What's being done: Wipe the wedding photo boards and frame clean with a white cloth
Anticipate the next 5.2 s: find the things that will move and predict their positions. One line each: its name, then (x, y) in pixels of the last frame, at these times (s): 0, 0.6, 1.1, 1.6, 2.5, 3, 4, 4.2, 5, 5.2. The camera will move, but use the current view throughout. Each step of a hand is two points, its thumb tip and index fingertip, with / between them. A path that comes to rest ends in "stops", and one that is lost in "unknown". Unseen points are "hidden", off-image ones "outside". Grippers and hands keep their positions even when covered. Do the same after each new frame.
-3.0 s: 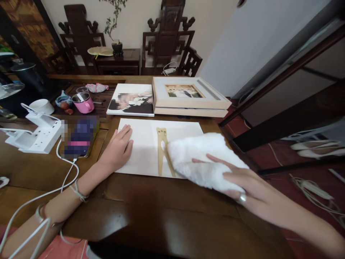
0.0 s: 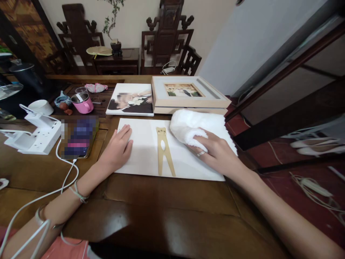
fluffy white cloth: (198, 128) (196, 132) (195, 136) (198, 144) (196, 142) (198, 144) (200, 146) (197, 137) (199, 141) (200, 126)

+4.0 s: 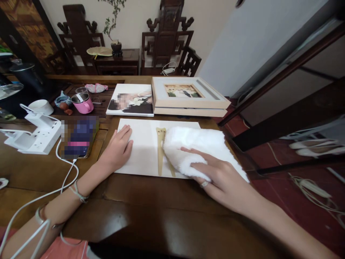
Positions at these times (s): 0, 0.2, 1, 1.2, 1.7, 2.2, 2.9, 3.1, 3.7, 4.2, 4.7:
fluffy white cloth: (198, 150) (196, 141) (198, 145) (199, 130) (200, 152) (194, 137) (198, 130) (196, 146) (201, 128) (196, 146) (196, 146)
right hand: (197, 173)/(185, 176) (193, 160)/(184, 160) (199, 166)/(191, 168) (189, 146)/(182, 143) (206, 177)/(200, 184) (191, 158)/(181, 156) (186, 146)/(178, 144) (189, 168)/(178, 167) (192, 143)/(186, 142) (199, 168)/(195, 174) (193, 168)/(184, 169)

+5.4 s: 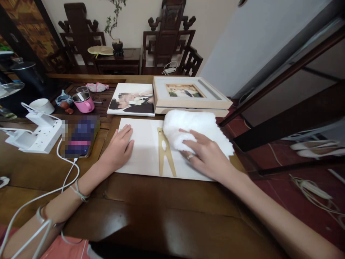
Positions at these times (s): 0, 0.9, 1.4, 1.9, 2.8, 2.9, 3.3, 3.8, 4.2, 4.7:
fluffy white cloth: (194, 131) (184, 137) (174, 129) (171, 158) (166, 154) (168, 148) (170, 126) (169, 135) (162, 143) (181, 132)
left hand: (132, 141)/(135, 130) (135, 141)/(138, 131) (135, 142)/(137, 131) (133, 139)/(137, 127) (129, 141)/(136, 128) (131, 140)/(136, 128) (135, 142)/(138, 131) (134, 136)/(137, 129) (133, 132)/(136, 125) (134, 139)/(136, 131)
right hand: (187, 150)/(179, 148) (175, 159)/(164, 156) (171, 150)/(161, 150) (176, 189)/(158, 188) (173, 185)/(159, 186) (175, 176)/(159, 176) (161, 148)/(150, 142) (170, 157)/(155, 153) (159, 175)/(144, 170) (184, 155)/(173, 157)

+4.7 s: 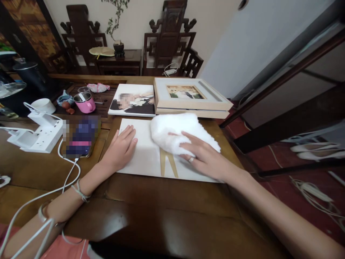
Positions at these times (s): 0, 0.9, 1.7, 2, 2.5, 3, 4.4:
fluffy white cloth: (181, 133) (180, 134) (196, 135) (200, 150) (195, 135) (178, 152) (177, 167)
right hand: (183, 154)/(173, 156) (179, 153)/(170, 156) (187, 153)/(180, 153) (196, 171)/(184, 172) (183, 152)/(173, 150) (183, 176)/(172, 179) (194, 196)/(183, 205)

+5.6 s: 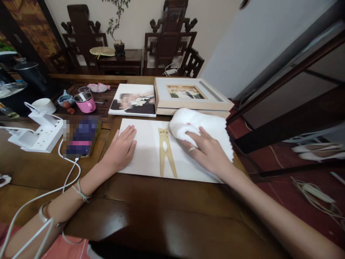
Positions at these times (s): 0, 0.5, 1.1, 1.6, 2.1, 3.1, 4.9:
fluffy white cloth: (200, 129) (184, 161) (180, 161) (171, 129) (167, 167) (207, 141) (188, 128)
left hand: (135, 141)/(137, 131) (138, 142)/(140, 132) (141, 140)/(142, 130) (140, 141)/(142, 131) (132, 130)/(134, 124) (135, 144)/(136, 132) (132, 143)/(134, 131)
right hand: (186, 144)/(178, 142) (192, 189)/(178, 191) (176, 193)/(159, 186) (161, 146)/(152, 140) (185, 198)/(163, 203) (198, 152)/(195, 156) (186, 133)/(190, 140)

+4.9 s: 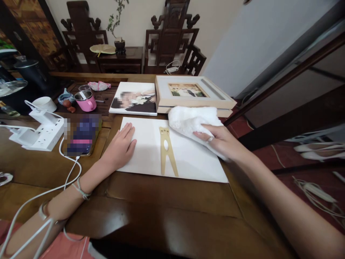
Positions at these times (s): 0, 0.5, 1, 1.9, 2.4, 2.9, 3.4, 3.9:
fluffy white cloth: (196, 125) (222, 179) (206, 157) (183, 127) (178, 165) (169, 129) (175, 143) (171, 151)
right hand: (193, 130)/(196, 138) (246, 216)/(233, 202) unknown

